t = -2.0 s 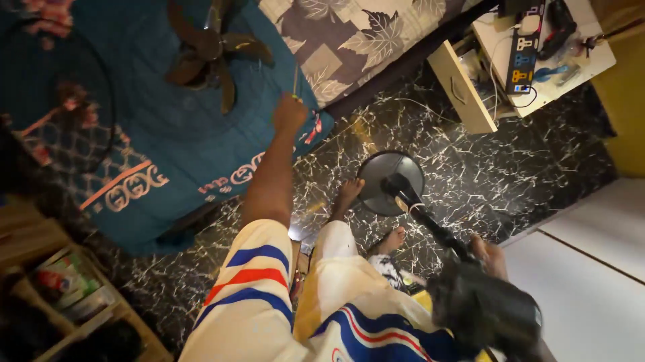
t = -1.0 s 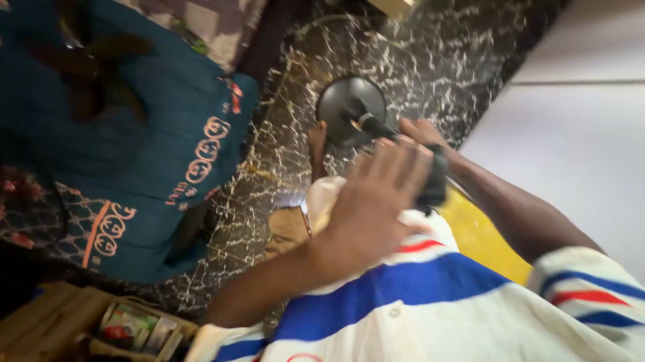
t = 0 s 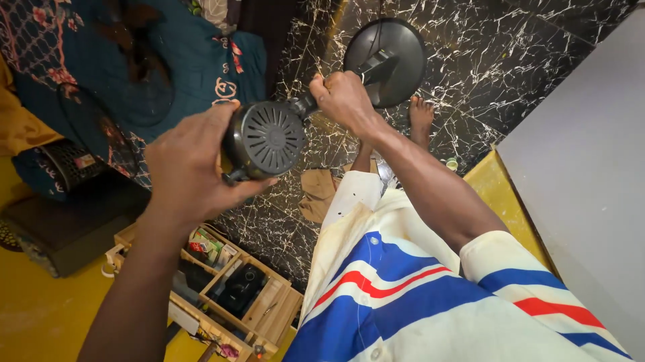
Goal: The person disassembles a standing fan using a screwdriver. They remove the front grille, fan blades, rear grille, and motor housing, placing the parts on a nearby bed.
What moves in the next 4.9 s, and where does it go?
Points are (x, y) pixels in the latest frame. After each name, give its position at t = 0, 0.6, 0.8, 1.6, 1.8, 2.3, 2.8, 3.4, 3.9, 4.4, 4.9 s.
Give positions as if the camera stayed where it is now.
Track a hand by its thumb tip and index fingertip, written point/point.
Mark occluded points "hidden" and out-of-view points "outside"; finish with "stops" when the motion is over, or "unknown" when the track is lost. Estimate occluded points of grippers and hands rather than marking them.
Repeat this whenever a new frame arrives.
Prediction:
black fan motor housing: (262, 141) (252, 138) (247, 147) (288, 199) (274, 201) (261, 215) (256, 210) (264, 202) (271, 202) (276, 185) (254, 176)
black fan stand with round base: (377, 67) (375, 73) (363, 83) (259, 87) (239, 81) (226, 59) (236, 52) (236, 52) (230, 77) (234, 106) (229, 134)
left hand: (274, 176)/(239, 105) (265, 182)/(210, 105) (260, 182)/(194, 104) (236, 155)/(247, 144) (232, 152)/(240, 140) (230, 139)/(230, 132) (228, 141)/(232, 138) (234, 139)/(242, 137) (224, 137)/(253, 137) (240, 152)/(269, 168) (197, 173)/(251, 162)
right hand: (316, 75)/(329, 100) (324, 75)/(331, 108) (321, 107)/(318, 123) (325, 168)/(325, 158) (322, 176)/(324, 166) (313, 192)/(315, 180) (313, 185)/(315, 174) (304, 178)/(306, 168) (313, 178)/(312, 168) (313, 178)/(310, 169) (289, 165)/(283, 162)

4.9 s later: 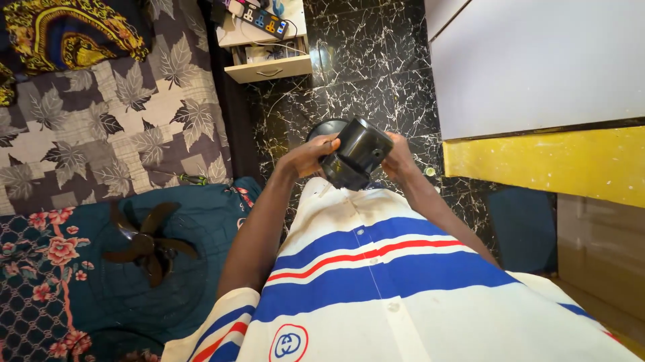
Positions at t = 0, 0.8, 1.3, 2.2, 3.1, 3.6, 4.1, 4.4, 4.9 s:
black fan motor housing: (357, 154) (350, 150) (354, 149) (356, 150) (365, 157) (370, 151) (370, 157) (367, 153) (364, 154)
black fan stand with round base: (326, 134) (331, 119) (329, 121) (334, 122) (328, 98) (311, 99) (314, 104) (313, 97) (315, 90)
left hand: (332, 141)/(350, 141) (332, 134)/(351, 130) (337, 131)/(355, 129) (339, 134)/(354, 136) (346, 137)/(346, 124) stops
right hand: (370, 137)/(366, 140) (363, 133)/(361, 128) (368, 133)/(363, 137) (366, 140)/(366, 139) (379, 140)/(373, 142) (385, 132)/(374, 135) (378, 140)/(373, 132) (376, 135)/(371, 133) (370, 136)/(366, 130)

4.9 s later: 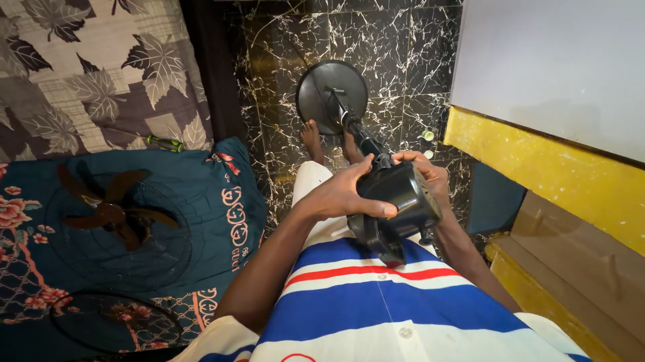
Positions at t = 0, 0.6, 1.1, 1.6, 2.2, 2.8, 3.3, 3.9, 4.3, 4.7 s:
black fan motor housing: (395, 208) (394, 206) (394, 205) (392, 202) (377, 201) (374, 206) (374, 205) (384, 201) (381, 204) (370, 198)
left hand: (386, 214)/(368, 156) (389, 209)/(371, 153) (388, 211)/(371, 156) (387, 208)/(371, 156) (372, 204)/(365, 153) (368, 213)/(364, 155) (371, 216)/(362, 155) (376, 213)/(360, 152) (373, 212)/(363, 153) (365, 200)/(366, 155)
right hand: (400, 176)/(397, 164) (403, 166)/(396, 158) (403, 172)/(398, 160) (407, 170)/(399, 160) (389, 165)/(382, 157) (388, 167)/(384, 153) (391, 157)/(380, 159) (388, 166)/(384, 157) (395, 166)/(385, 157) (396, 166)/(386, 158)

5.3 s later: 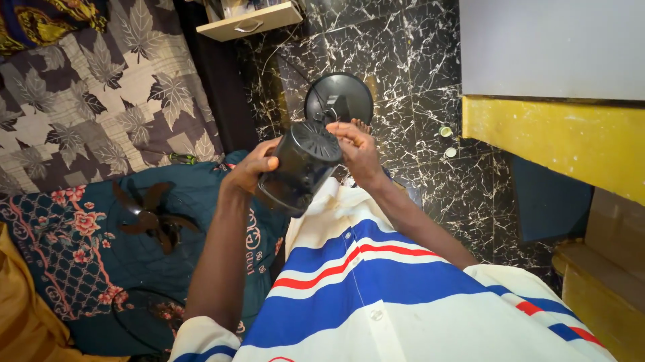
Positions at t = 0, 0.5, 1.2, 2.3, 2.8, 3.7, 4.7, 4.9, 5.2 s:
black fan motor housing: (299, 167) (317, 136) (322, 137) (299, 134) (301, 135) (303, 137) (322, 138) (326, 139) (317, 141)
black fan stand with round base: (338, 103) (329, 127) (335, 122) stops
left hand: (275, 162)/(305, 142) (286, 127)/(305, 124) (289, 139)/(316, 142) (270, 127)/(300, 128) (272, 129)/(301, 126) (273, 134)/(302, 132) (291, 137)/(318, 136) (293, 143)/(320, 138) (285, 147)/(309, 144)
right hand: (334, 136)/(331, 134) (342, 124)/(334, 121) (347, 123)/(337, 121) (334, 118)/(335, 125) (331, 129)/(332, 122) (333, 124)/(329, 120) (340, 117)/(339, 122) (340, 120)/(340, 122) (338, 116)/(331, 113)

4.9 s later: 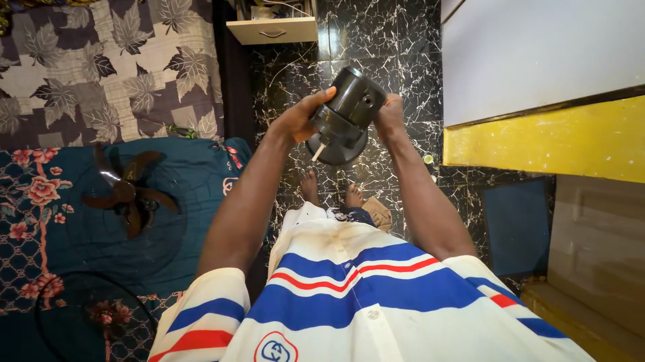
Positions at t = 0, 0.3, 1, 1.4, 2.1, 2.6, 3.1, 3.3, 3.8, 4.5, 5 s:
black fan motor housing: (349, 107) (341, 106) (342, 106) (343, 102) (360, 104) (377, 103) (395, 113) (397, 114) (318, 128) (310, 191) (314, 205)
black fan stand with round base: (337, 148) (337, 148) (337, 148) (337, 148) (327, 118) (334, 123) (329, 124) (327, 123) (333, 117) stops
metal bolt with black knob: hidden hidden hidden (385, 102) hidden hidden hidden hidden hidden (349, 127) (343, 126)
left hand: (326, 91)/(345, 103) (319, 91)/(335, 106) (320, 87)/(334, 102) (324, 88)/(341, 96) (310, 71)/(348, 101) (322, 79)/(347, 92) (319, 86)/(340, 92) (316, 87)/(335, 92) (289, 118)/(321, 125) (303, 158)/(323, 156) (305, 166)/(308, 159)
right hand: (362, 97)/(361, 100) (361, 91)/(354, 90) (371, 93)/(369, 97) (390, 96)/(381, 91) (390, 85)/(376, 84) (413, 80)/(392, 79) (437, 92)/(409, 85) (440, 96)/(412, 90) (338, 124)/(340, 93) (339, 125)/(344, 116) (348, 111)/(342, 115)

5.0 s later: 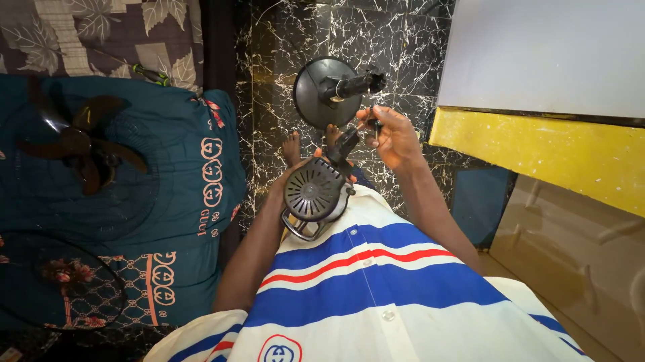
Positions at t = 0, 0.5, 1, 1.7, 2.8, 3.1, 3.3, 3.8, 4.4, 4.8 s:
black fan motor housing: (316, 193) (311, 201) (307, 210) (332, 188) (350, 174) stops
metal bolt with black knob: (372, 125) (366, 138) (364, 156) (370, 101) (366, 91) (364, 89) (368, 87) stops
left hand: (311, 151)/(310, 139) (310, 161)/(316, 161) (312, 166)/(322, 178) (368, 146)/(353, 157) (365, 109)/(362, 116) (370, 106)/(363, 116) (372, 104)/(364, 116) (369, 103)/(365, 116) (369, 104)/(363, 122) (370, 103)/(367, 100)
right hand: (381, 109)/(373, 111) (371, 123)/(366, 124) (371, 142)/(365, 141) (375, 102)/(366, 104) (367, 104)/(361, 105) (367, 107)/(363, 109) (367, 105)/(364, 106) (369, 103)/(365, 103) (366, 104)/(364, 107) (374, 92)/(367, 92)

